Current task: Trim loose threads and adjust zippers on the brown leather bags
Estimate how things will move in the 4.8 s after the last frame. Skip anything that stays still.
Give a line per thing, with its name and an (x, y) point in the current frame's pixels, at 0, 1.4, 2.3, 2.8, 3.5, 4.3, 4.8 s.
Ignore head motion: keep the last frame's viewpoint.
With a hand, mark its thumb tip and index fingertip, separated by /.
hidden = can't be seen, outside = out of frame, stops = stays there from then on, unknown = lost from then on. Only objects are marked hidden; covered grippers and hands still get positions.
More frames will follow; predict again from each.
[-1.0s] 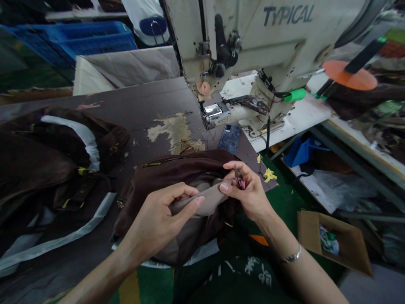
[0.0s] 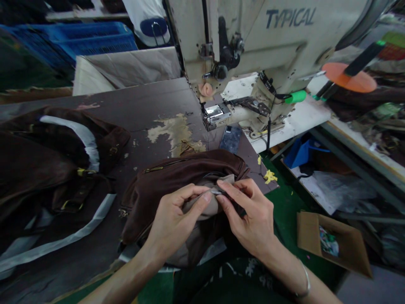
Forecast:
pink thread snips: (225, 197) (240, 186) (216, 198) (216, 197) (207, 199) (224, 190) (241, 164)
left hand: (210, 197)/(214, 191) (211, 201)/(213, 202) (202, 200)/(205, 193) (202, 200)/(207, 195) (201, 204)/(206, 205) (181, 214)/(182, 210) (196, 199)/(198, 191)
right hand: (224, 200)/(220, 182) (222, 191)/(230, 162) (216, 204)/(211, 185) (215, 201)/(210, 183) (210, 206)/(201, 191) (217, 188)/(215, 172) (229, 164)/(231, 159)

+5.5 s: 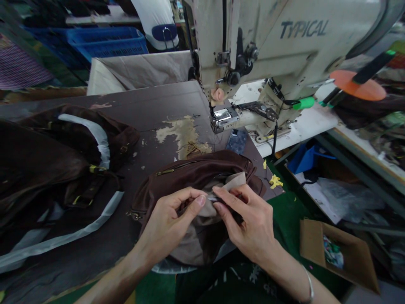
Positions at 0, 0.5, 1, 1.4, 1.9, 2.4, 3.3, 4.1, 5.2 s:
brown leather bag with grey lining: (195, 204) (195, 205) (194, 205) (194, 205) (194, 206) (194, 201) (198, 196) stops
pink thread snips: (223, 202) (222, 202) (217, 202) (218, 200) (225, 195) (249, 185) (247, 199) (247, 200) (248, 193)
left hand: (205, 202)/(211, 196) (204, 201)/(211, 197) (206, 202)/(213, 200) (208, 201)/(212, 199) (208, 200)/(212, 200) (226, 202)/(223, 194) (222, 210)/(235, 203) (221, 212)/(234, 204) (225, 198)/(226, 195)
right hand: (222, 207)/(216, 188) (221, 206)/(216, 188) (217, 209)/(212, 190) (218, 207)/(213, 189) (225, 196)/(221, 186) (237, 190)/(238, 171) (248, 204)/(244, 187) (248, 204)/(242, 189) (243, 196)/(240, 182)

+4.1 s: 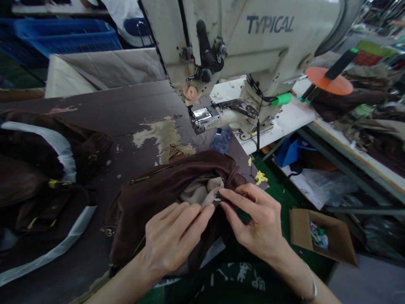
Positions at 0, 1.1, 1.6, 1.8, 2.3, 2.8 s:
left hand: (200, 218)/(213, 209) (203, 204)/(204, 200) (199, 208)/(206, 204) (199, 209)/(205, 208) (200, 209)/(202, 215) (206, 210)/(204, 214)
right hand: (227, 206)/(221, 191) (220, 199)/(217, 185) (223, 207)/(216, 192) (222, 209)/(215, 194) (221, 211)/(213, 195) (214, 205)/(211, 191)

